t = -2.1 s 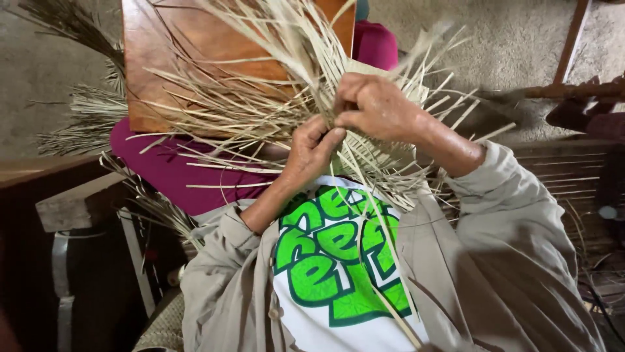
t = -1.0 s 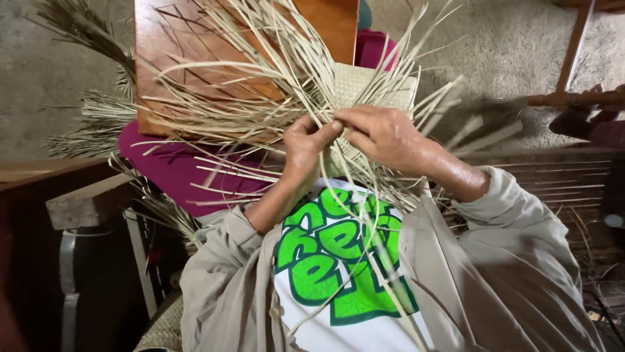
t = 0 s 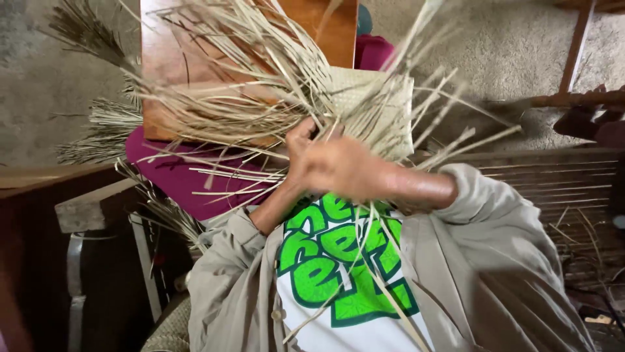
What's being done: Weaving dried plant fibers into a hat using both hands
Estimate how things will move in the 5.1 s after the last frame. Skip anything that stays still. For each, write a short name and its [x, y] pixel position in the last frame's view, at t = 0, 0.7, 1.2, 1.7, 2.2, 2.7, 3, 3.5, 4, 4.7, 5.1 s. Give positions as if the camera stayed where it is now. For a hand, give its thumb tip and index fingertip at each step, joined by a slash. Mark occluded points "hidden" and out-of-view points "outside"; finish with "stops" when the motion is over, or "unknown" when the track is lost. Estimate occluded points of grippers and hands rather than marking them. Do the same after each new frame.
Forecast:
partly woven straw hat with loose fibers: [347, 108] [347, 114] [349, 117] [353, 114] [353, 107] [343, 111] [342, 111] [338, 111] [336, 108] [336, 99] [330, 86]
left hand: [342, 132]/[332, 136] [341, 130]/[336, 133] [325, 155]/[326, 148] [330, 157]/[329, 149] [328, 134]/[332, 128] [320, 143]/[324, 140] [322, 146]/[327, 146] [317, 147]/[321, 145] [321, 144]/[323, 139] [322, 139]/[327, 134] [329, 144]/[326, 140]
right hand: [303, 183]/[298, 182] [330, 165]/[341, 159] [336, 161]/[343, 152] [341, 158]/[345, 141] [337, 149]/[340, 138] [333, 154]/[334, 145] [334, 153]/[336, 146] [330, 153]/[334, 147] [327, 147]/[338, 143] [324, 151]/[324, 146] [305, 129]/[308, 132]

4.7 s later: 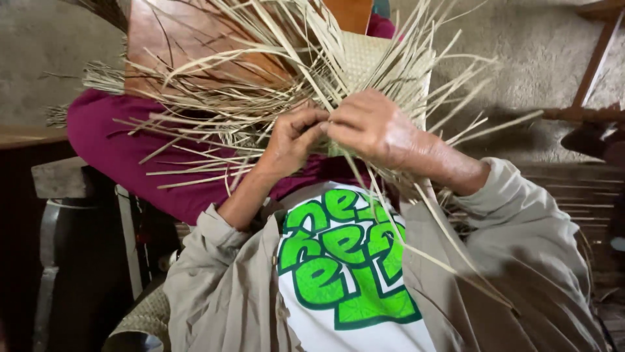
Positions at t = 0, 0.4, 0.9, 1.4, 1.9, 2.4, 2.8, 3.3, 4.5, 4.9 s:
partly woven straw hat with loose fibers: [350, 84] [345, 69] [328, 88] [320, 99] [336, 86] [346, 88] [353, 99] [333, 89] [356, 99] [354, 99]
left hand: [330, 126]/[335, 121] [336, 133]/[334, 127] [340, 132]/[337, 129] [337, 128]/[336, 126] [338, 131]/[336, 128] [336, 127]/[339, 123] [333, 124]/[334, 135] [336, 128]/[339, 129] [342, 123]/[342, 126] [340, 120]/[338, 127]
right hand: [331, 139]/[331, 133] [313, 114]/[316, 117] [324, 115]/[340, 111] [324, 98]/[333, 100] [343, 122]/[339, 123] [350, 109]/[362, 123] [375, 70]/[399, 85] [333, 121]/[336, 117] [368, 128]/[375, 135] [359, 120]/[366, 121]

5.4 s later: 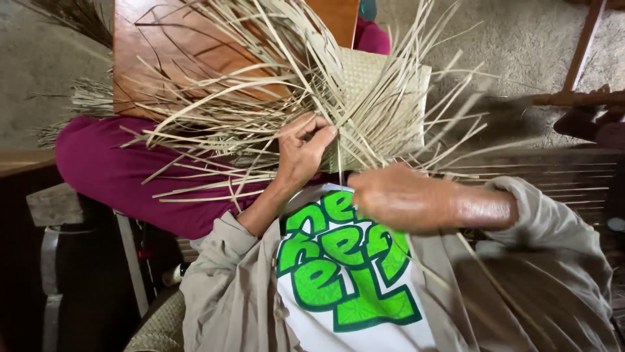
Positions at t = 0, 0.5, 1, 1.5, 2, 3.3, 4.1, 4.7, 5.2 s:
partly woven straw hat with loose fibers: [352, 108] [345, 102] [346, 102] [345, 102] [343, 103] [345, 95] [345, 105] [331, 113] [354, 119]
left hand: [334, 128]/[331, 135] [337, 128]/[336, 134] [340, 131]/[340, 135] [342, 135]/[344, 142] [340, 130]/[340, 134] [338, 132]/[341, 141] [348, 130]/[346, 141] [362, 141]/[354, 143] [344, 130]/[348, 126]
right hand: [359, 205]/[373, 211] [350, 132]/[361, 131] [346, 133]/[362, 125] [356, 134]/[358, 121] [343, 135]/[345, 136] [345, 151]/[346, 153] [350, 136]/[345, 134] [326, 117]/[329, 121] [344, 70]/[329, 96]

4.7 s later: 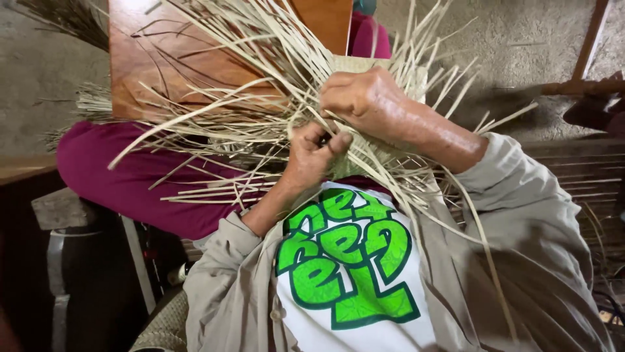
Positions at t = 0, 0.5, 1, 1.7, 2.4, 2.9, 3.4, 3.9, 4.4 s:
partly woven straw hat with loose fibers: [327, 110] [350, 116] [330, 103] [347, 98] [349, 97] [348, 92] [344, 81] [333, 66] [332, 88]
left hand: [359, 138]/[351, 140] [341, 127]/[345, 123] [338, 126]/[344, 122] [341, 118]/[341, 131] [238, 34]/[242, 46] [320, 117]/[321, 133] [335, 98]/[324, 93] [340, 104]/[328, 104] [337, 108]/[333, 107]
right hand: [322, 115]/[326, 118] [337, 67]/[323, 94] [323, 118]/[345, 124] [358, 144]/[359, 151] [345, 135]/[379, 144] [348, 140]/[363, 143] [340, 121]/[342, 112] [315, 123]/[313, 118] [336, 76]/[341, 65]

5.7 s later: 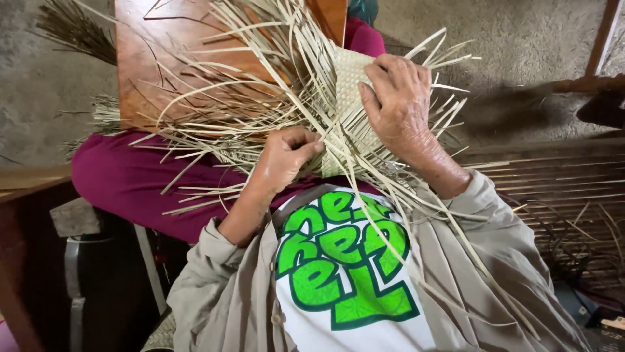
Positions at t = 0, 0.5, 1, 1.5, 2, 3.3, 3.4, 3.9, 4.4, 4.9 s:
partly woven straw hat with loose fibers: [344, 108] [335, 102] [336, 106] [336, 102] [308, 98] [321, 98] [322, 100] [315, 104] [336, 106] [335, 104]
left hand: [324, 143]/[320, 150] [330, 146]/[328, 140] [331, 145]/[330, 135] [330, 143]/[330, 136] [333, 145]/[327, 143] [326, 133]/[327, 135] [330, 135]/[330, 135] [327, 135]/[327, 141] stops
right hand: [362, 82]/[369, 65] [339, 141]/[349, 131] [345, 141]/[345, 126] [332, 146]/[329, 148] [311, 124]/[312, 122] [330, 129]/[333, 130] [332, 127]/[336, 121] [324, 130]/[329, 131] [343, 142]/[350, 130] [339, 138]/[339, 140]

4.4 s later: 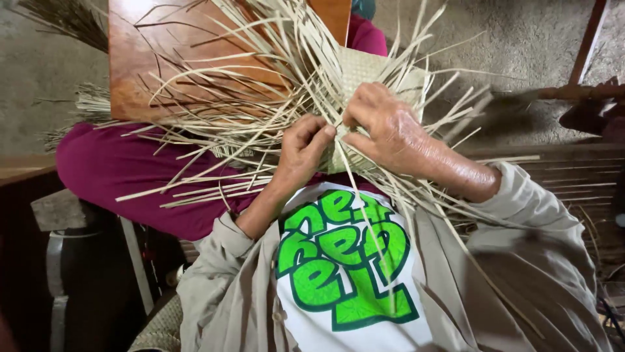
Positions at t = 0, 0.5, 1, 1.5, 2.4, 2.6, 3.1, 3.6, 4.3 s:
partly woven straw hat with loose fibers: [339, 101] [338, 98] [323, 98] [328, 101] [341, 103] [340, 104] [337, 104] [339, 105] [340, 121]
left hand: [332, 128]/[330, 136] [331, 127]/[332, 137] [344, 136]/[334, 135] [341, 139]/[339, 138] [337, 131]/[331, 142] [349, 127]/[344, 138] [343, 131]/[335, 139] [342, 130]/[341, 137] [346, 127]/[318, 143]
right hand: [346, 138]/[353, 126] [340, 134]/[341, 135] [323, 128]/[329, 125] [336, 124]/[343, 120] [349, 133]/[357, 124] [348, 137]/[351, 119] [351, 129]/[347, 115] [346, 138]/[347, 138] [324, 82]/[320, 103]

